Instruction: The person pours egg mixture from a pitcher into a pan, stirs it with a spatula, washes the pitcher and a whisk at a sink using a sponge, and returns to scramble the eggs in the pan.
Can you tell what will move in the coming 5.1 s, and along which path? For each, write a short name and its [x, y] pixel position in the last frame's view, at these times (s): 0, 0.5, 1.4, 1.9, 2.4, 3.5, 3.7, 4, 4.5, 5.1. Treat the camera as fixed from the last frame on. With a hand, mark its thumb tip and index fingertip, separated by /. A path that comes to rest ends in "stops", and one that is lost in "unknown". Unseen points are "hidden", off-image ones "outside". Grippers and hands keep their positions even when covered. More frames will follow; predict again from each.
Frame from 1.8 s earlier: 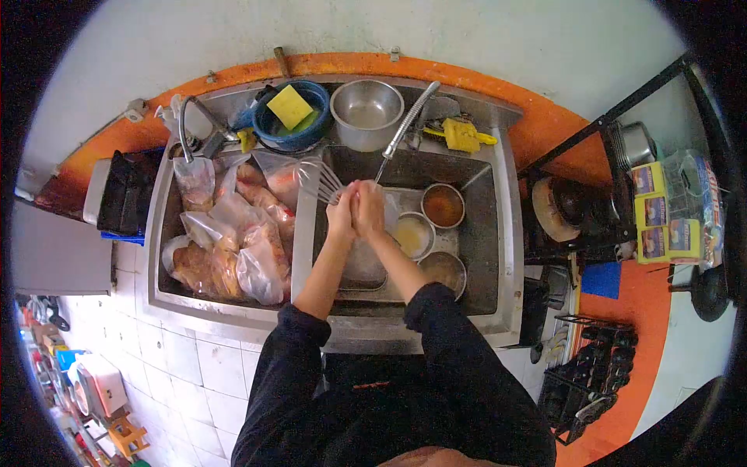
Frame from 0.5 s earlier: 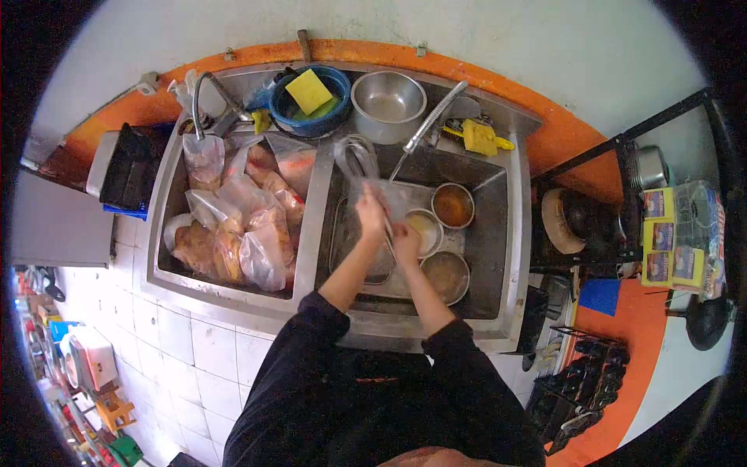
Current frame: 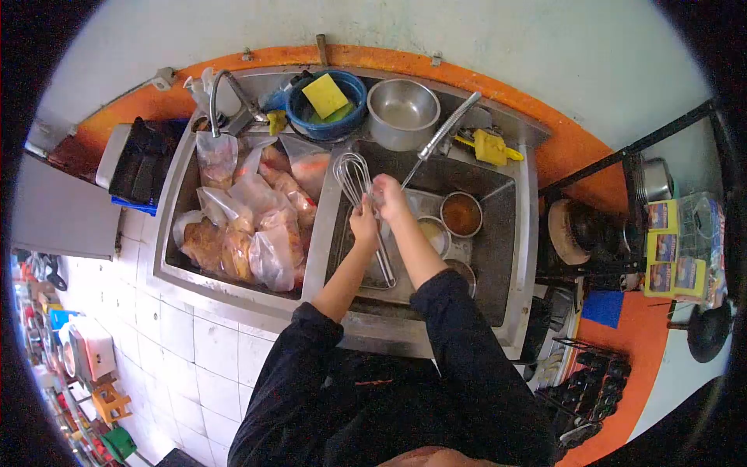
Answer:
metal wire whisk: [368, 217] [402, 244] [412, 261] [407, 221] [449, 245] [408, 207] [414, 214] [408, 223] [397, 214] [413, 236]
flexible metal faucet spout: [447, 126] [470, 131] [463, 141] stops
left hand: [363, 193]/[373, 205] [411, 224]/[414, 235] [416, 248]/[417, 232] [400, 202]/[396, 198] [440, 196]/[452, 197] [442, 215]/[429, 209] [441, 212]/[429, 211] [425, 213]/[417, 219] [417, 206]/[408, 211] [435, 223]/[434, 212]
right hand: [383, 173]/[378, 177] [452, 161]/[453, 169] [447, 191]/[459, 190] [421, 238]/[417, 241] [449, 254]/[439, 272] [458, 189]/[427, 173] [461, 193]/[429, 181] [426, 214]/[426, 209] [434, 199]/[427, 196] [429, 215]/[422, 216]

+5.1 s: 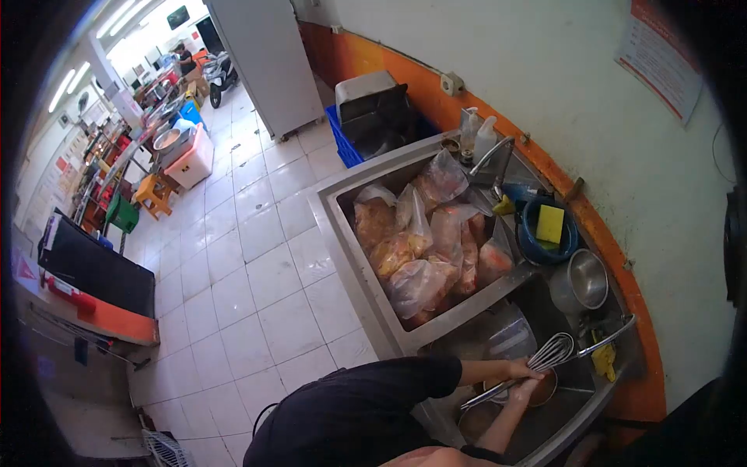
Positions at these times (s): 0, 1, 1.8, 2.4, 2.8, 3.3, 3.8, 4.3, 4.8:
metal wire whisk: [522, 370] [525, 367] [529, 364] [529, 404] [536, 391] outside hidden hidden hidden
left hand: [544, 375]/[546, 367] [546, 373]/[539, 353] [547, 355]/[542, 361] [558, 369]/[559, 362] [538, 397]/[544, 389] outside outside outside outside
right hand: [542, 366]/[535, 362] [555, 364]/[538, 350] [554, 343]/[539, 350] [519, 412]/[513, 416] [524, 405]/[530, 400] outside unknown

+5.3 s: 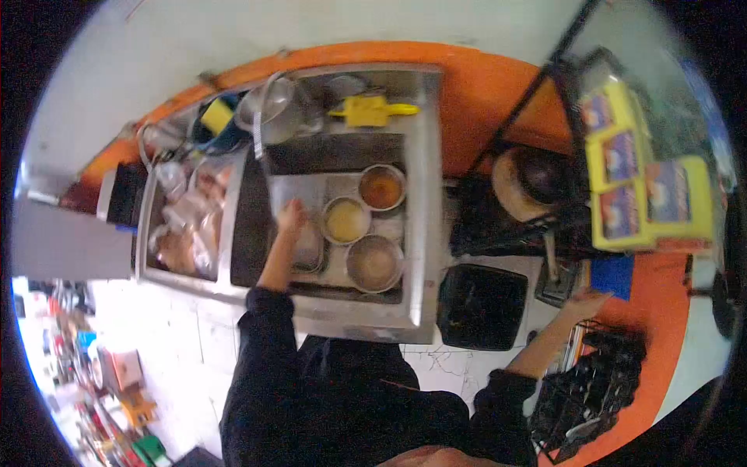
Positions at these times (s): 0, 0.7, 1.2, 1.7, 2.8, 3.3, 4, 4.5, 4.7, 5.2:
translucent plastic pitcher: [296, 198] [307, 206] [324, 219] [337, 227] [351, 223] [350, 222] [349, 220] [339, 214] [332, 210] [331, 215]
flexible metal faucet spout: [259, 114] [259, 114] [259, 114] [277, 113] [311, 108] [290, 114] [292, 113] [279, 117] [294, 110] [281, 113]
left hand: [293, 198]/[300, 202] [275, 221]/[279, 216] [253, 163]/[269, 150] [279, 142]/[275, 130] [324, 133]/[324, 120] [295, 144]/[295, 132] [300, 143]/[295, 133] [286, 145]/[283, 137] [303, 140]/[296, 135] [288, 140]/[290, 134]
right hand: [607, 288]/[600, 285] [285, 196]/[285, 207] [290, 222]/[292, 240] [314, 241]/[313, 255] [333, 244]/[329, 254] [327, 242]/[327, 255] [323, 242]/[326, 255] [311, 234]/[313, 247] [307, 230]/[308, 245] [308, 229]/[306, 241]

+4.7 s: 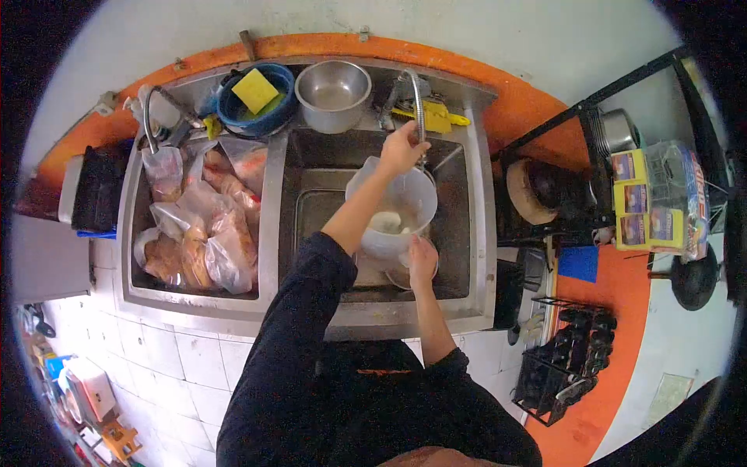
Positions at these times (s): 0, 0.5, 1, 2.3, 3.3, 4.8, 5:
translucent plastic pitcher: [391, 211] [389, 216] [395, 212] [405, 220] [410, 225] [415, 201] [387, 214]
flexible metal faucet spout: [419, 111] [418, 112] [387, 112] [388, 109] [404, 114] [394, 109] [396, 109]
left hand: [427, 145]/[417, 137] [428, 144]/[422, 137] [382, 140]/[375, 128] [387, 140]/[385, 131] [412, 139]/[405, 134] [393, 143]/[388, 134] [394, 143]/[390, 131]
right hand: [415, 236]/[412, 251] [415, 235]/[411, 247] [407, 239]/[414, 250] [417, 242]/[425, 253] [430, 244]/[427, 254] [361, 195]/[370, 195] [372, 178]/[386, 183]

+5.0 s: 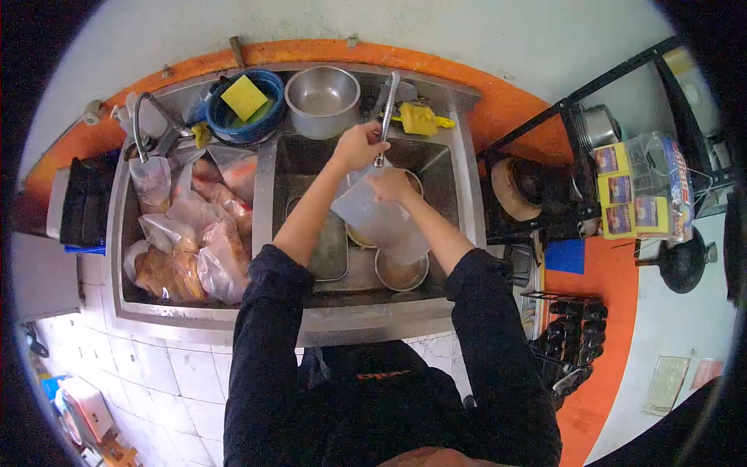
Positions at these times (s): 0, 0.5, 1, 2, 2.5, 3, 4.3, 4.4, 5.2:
translucent plastic pitcher: [381, 216] [364, 218] [382, 197] [385, 207] [392, 217] [400, 228] [392, 221] [394, 214] [396, 232]
flexible metal faucet spout: [388, 113] [391, 115] [387, 113] [384, 115] [379, 112] [398, 118] [406, 120] [400, 119] [408, 118]
left hand: [387, 146]/[382, 135] [394, 149]/[385, 141] [388, 148]/[381, 137] [386, 143]/[383, 139] [375, 143]/[369, 133] [406, 144]/[399, 141] [415, 148]/[412, 146] [405, 148]/[401, 146] [423, 145]/[419, 142]
right hand: [365, 181]/[378, 186] [391, 175]/[384, 181] [396, 208]/[395, 218] [408, 227]/[417, 228] [415, 235]/[417, 248] [428, 243]/[429, 256] [426, 239]/[424, 252] [410, 239]/[410, 249] [447, 265]/[443, 280]

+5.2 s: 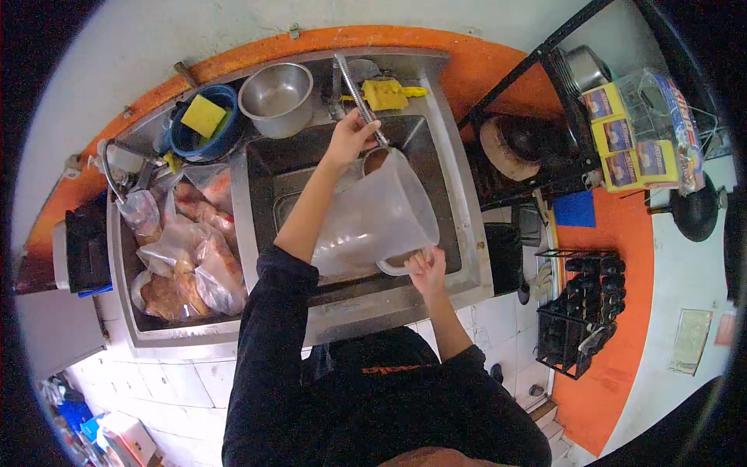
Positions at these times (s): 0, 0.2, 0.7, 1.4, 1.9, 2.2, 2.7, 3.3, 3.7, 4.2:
translucent plastic pitcher: [373, 218] [369, 211] [358, 202] [364, 213] [363, 209] [365, 229] [352, 207] [358, 213] [379, 207] [462, 197]
flexible metal faucet spout: [357, 98] [354, 99] [348, 103] [336, 104] [344, 102] [331, 100] [329, 97] [344, 103] [334, 99] [330, 89]
left hand: [378, 123]/[375, 120] [375, 126]/[371, 123] [363, 129]/[360, 128] [344, 135]/[338, 130] [359, 125]/[352, 126] [338, 135]/[330, 130] [332, 132]/[323, 120] [355, 128]/[349, 126] [339, 135]/[330, 128] [329, 133]/[324, 121]
right hand: [433, 245]/[432, 261] [434, 231]/[431, 248] [386, 168]/[379, 171] [425, 218]/[424, 234] [358, 217]/[372, 223] [323, 249]/[339, 248] [381, 226]/[385, 233] [379, 233]/[386, 240] [331, 228]/[343, 224] [377, 259]/[381, 254]

